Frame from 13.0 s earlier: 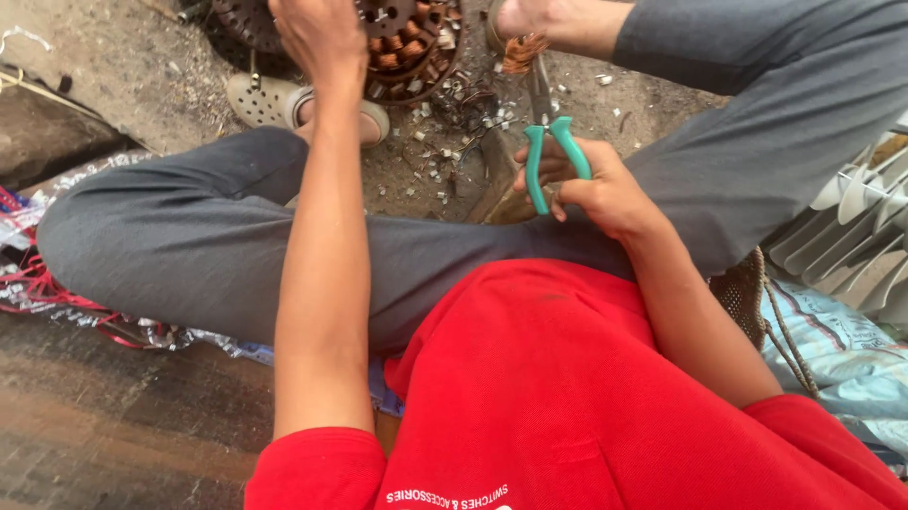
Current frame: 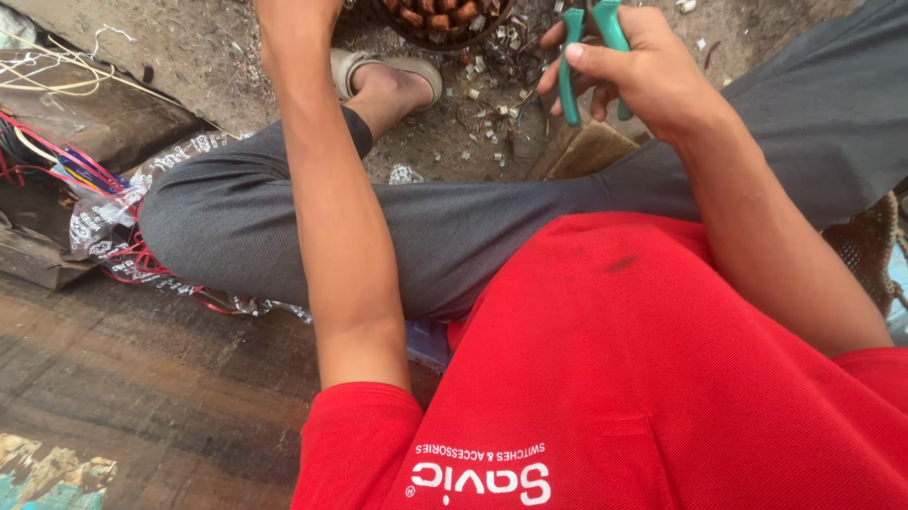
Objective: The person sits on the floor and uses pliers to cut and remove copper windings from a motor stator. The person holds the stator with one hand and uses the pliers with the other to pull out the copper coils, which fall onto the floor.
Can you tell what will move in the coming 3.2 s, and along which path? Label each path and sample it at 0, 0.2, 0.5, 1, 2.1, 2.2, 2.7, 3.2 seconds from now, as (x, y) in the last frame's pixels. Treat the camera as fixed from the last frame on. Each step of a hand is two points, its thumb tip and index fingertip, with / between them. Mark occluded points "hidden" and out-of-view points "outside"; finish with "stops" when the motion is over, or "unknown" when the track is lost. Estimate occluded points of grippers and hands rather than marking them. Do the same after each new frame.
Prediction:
pliers with teal handles: (587, 31) (579, 35) (567, 58) (560, 64) (526, 57) (521, 59) (497, 56) (531, 36)
right hand: (574, 55)/(553, 47) (568, 71)/(547, 60) (557, 99)/(531, 80) (564, 109)/(529, 80) (529, 97)/(540, 97) (522, 93)/(533, 95) (516, 56)/(508, 32) (541, 35)/(531, 17)

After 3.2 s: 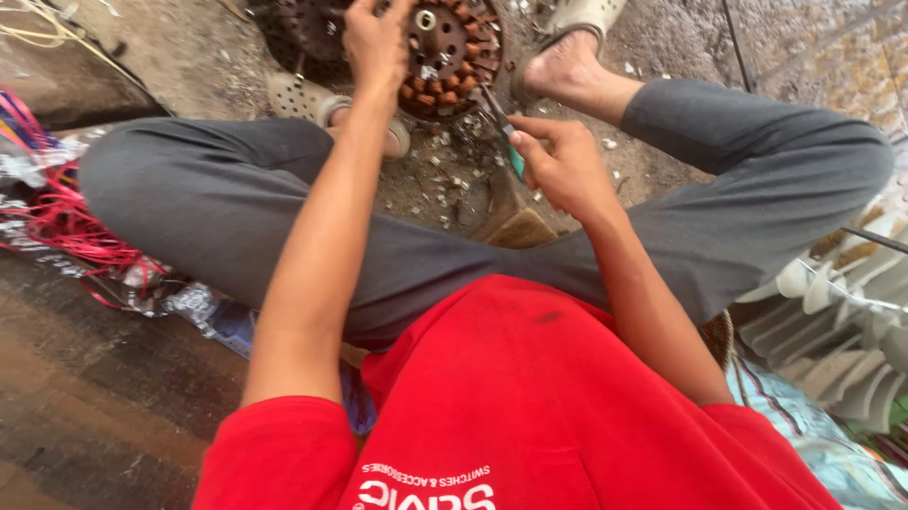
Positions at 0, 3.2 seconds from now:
pliers with teal handles: (509, 136) (519, 105)
right hand: (518, 138)/(512, 123) (527, 117)/(534, 88)

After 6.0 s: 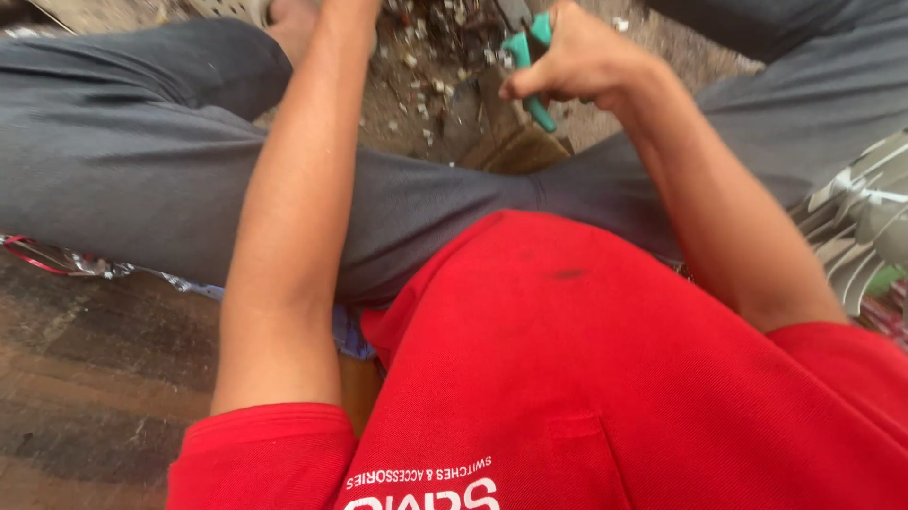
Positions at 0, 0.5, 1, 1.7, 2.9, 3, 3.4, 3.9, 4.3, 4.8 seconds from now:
pliers with teal handles: (526, 45) (539, 105) (561, 100) (533, 119) (564, 65) (559, 66) (561, 50) (553, 53) (543, 27) (554, 14)
copper wire coil: hidden (499, 16) (572, 0) outside hidden hidden hidden hidden hidden hidden
right hand: (512, 96)/(524, 78) (553, 136)/(541, 146) (543, 128)/(525, 135) (537, 163)/(503, 129) (561, 105)/(538, 90) (558, 112)/(534, 92) (560, 94)/(536, 78) (547, 85)/(543, 79) (544, 67)/(551, 52) (562, 44)/(567, 43)

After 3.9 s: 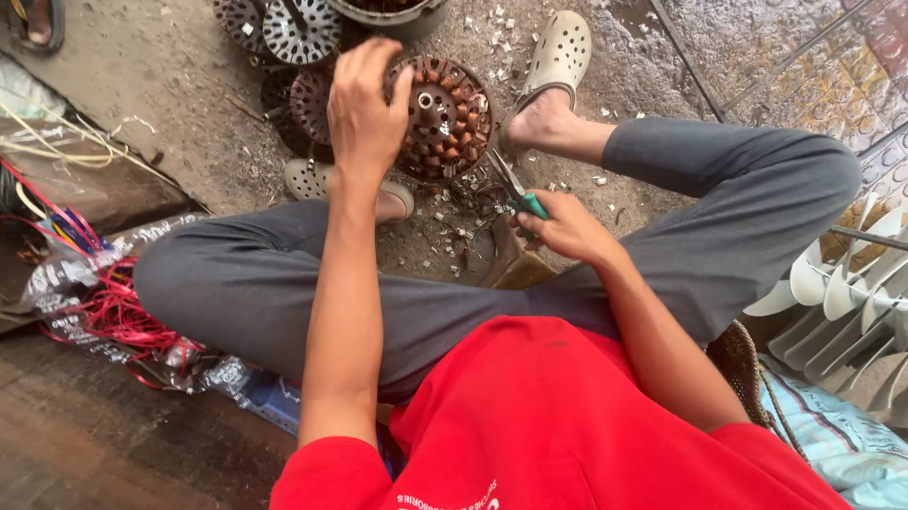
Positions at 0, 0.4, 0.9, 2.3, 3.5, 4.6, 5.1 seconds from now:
pliers with teal handles: (522, 198) (509, 182) (513, 174) (508, 158) (505, 144) (519, 127) (506, 136)
left hand: (405, 73)/(393, 47) (408, 63)/(379, 42) (405, 59)/(392, 52) (404, 56)/(395, 62) (413, 55)/(405, 59) (442, 64)/(404, 51) (438, 63)/(403, 56)
right hand: (521, 218)/(519, 215) (514, 205)/(518, 197) (520, 189)/(526, 190) (508, 173)/(513, 160) (511, 160)/(503, 126) (542, 133)/(538, 110) (536, 135)/(510, 112)

